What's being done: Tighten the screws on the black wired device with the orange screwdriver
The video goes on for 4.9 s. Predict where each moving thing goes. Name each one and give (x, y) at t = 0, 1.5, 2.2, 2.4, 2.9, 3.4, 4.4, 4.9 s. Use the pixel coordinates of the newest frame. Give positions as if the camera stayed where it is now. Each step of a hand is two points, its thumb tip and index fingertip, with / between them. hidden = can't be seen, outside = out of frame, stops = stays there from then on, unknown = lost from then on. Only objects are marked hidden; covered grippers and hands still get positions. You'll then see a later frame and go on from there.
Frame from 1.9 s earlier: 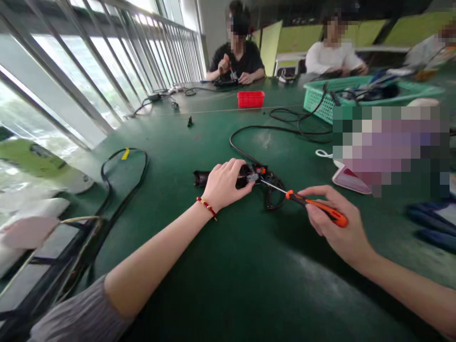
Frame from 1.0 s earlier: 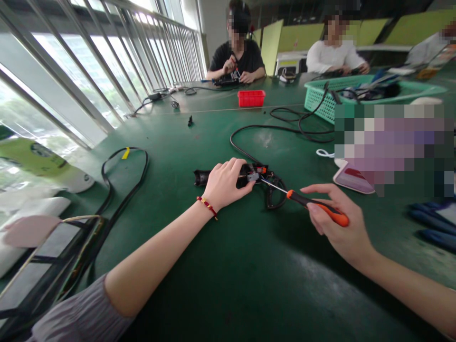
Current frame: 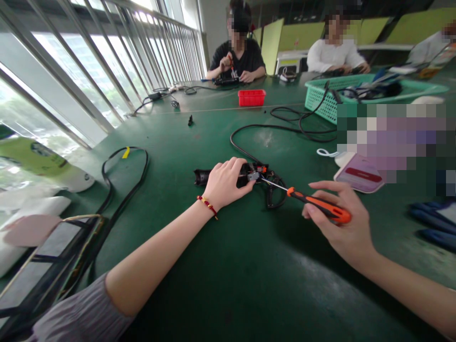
orange and black screwdriver: (308, 199) (308, 200) (310, 193) (307, 199) (307, 200) (307, 200) (309, 190) (306, 200)
right hand: (306, 204)/(310, 191) (309, 201)/(316, 183) (309, 202)/(319, 185) (307, 200)/(313, 186) (306, 203)/(307, 190) (303, 204)/(301, 195) (308, 206)/(325, 180) (306, 203)/(308, 190)

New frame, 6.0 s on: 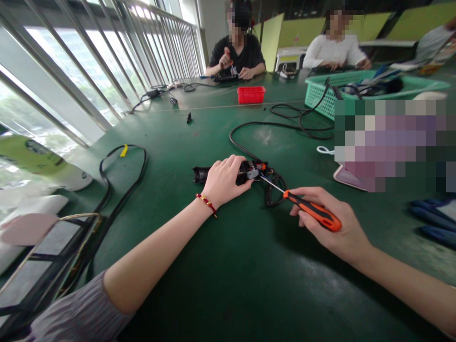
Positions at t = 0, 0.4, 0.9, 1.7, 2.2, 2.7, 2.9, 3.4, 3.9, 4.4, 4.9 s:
orange and black screwdriver: (301, 202) (300, 203) (300, 203) (298, 205) stops
right hand: (299, 214)/(292, 196) (299, 215)/(294, 199) (298, 215)/(291, 197) (297, 217)/(291, 201) (297, 218)/(289, 196) (299, 223)/(288, 211) (301, 224)/(287, 211) (297, 222)/(287, 210) (294, 220)/(289, 204) (295, 219)/(286, 200) (297, 219)/(289, 204)

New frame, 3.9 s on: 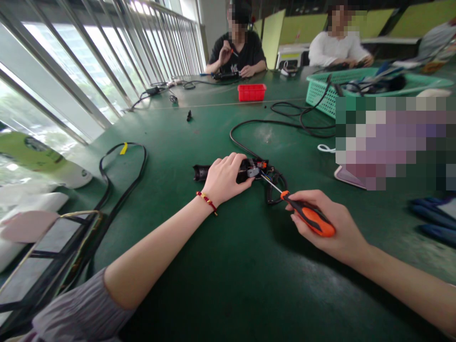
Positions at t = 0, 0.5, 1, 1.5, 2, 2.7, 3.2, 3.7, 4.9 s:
left hand: (251, 178)/(246, 162) (251, 177)/(246, 162) (251, 177)/(246, 161) (251, 177)/(246, 162) (250, 177)/(247, 161) (251, 177)/(246, 162) (249, 175)/(246, 160) (287, 194)/(291, 194) (276, 194)/(281, 201)
right hand: (294, 217)/(290, 202) (296, 217)/(286, 198) (297, 217)/(289, 202) (297, 218)/(290, 201) (297, 217)/(290, 200) (298, 218)/(290, 204) (299, 224)/(291, 214) (293, 221)/(290, 204) (284, 231)/(281, 209)

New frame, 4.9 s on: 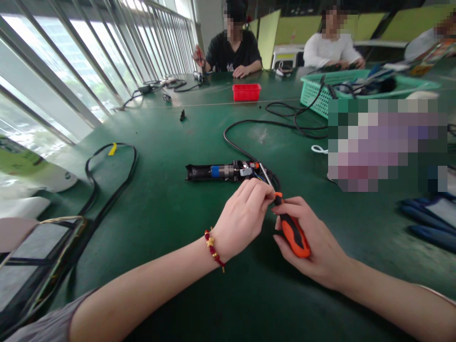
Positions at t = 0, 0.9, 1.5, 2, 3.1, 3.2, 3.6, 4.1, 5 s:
orange and black screwdriver: (284, 211) (288, 210) (281, 211) (290, 215) (284, 216) (285, 216) (285, 211) (294, 205) (289, 205)
left hand: (269, 198)/(274, 205) (268, 201)/(272, 205) (268, 201)/(271, 205) (269, 206)/(276, 210) (267, 205)/(273, 207) (266, 205)/(274, 207) (239, 180)/(243, 183) (231, 175)/(228, 177) (230, 179)/(227, 168)
right hand: (277, 236)/(274, 214) (283, 238)/(279, 214) (275, 234)/(271, 216) (287, 237)/(281, 222) (279, 237)/(274, 221) (282, 237)/(276, 221) (284, 234)/(283, 211) (297, 217)/(296, 205) (292, 216)/(290, 205)

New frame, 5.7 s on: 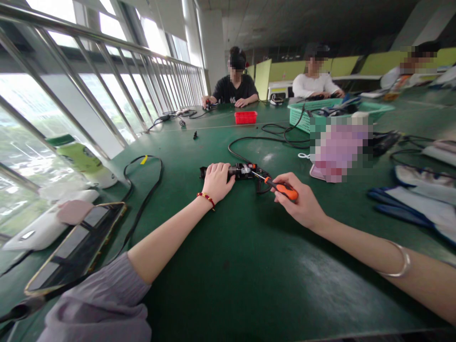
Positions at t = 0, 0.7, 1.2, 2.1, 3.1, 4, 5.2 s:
orange and black screwdriver: (274, 184) (274, 158) (267, 156) (268, 159) stops
right hand: (276, 193)/(275, 186) (271, 150)/(274, 158) (266, 144)/(276, 151) (271, 148)/(275, 158) (274, 148)/(278, 157) (276, 162)/(280, 159) (270, 157)/(276, 163)

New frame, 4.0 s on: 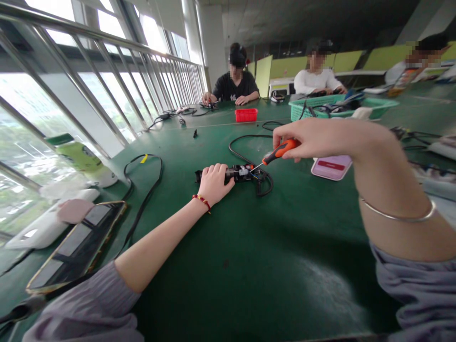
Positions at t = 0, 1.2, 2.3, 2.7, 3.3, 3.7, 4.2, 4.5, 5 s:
right hand: (277, 159)/(280, 157) (270, 155)/(276, 161) (279, 155)/(278, 151) (274, 154)/(282, 163) (273, 155)/(280, 159) (271, 149)/(285, 163) stops

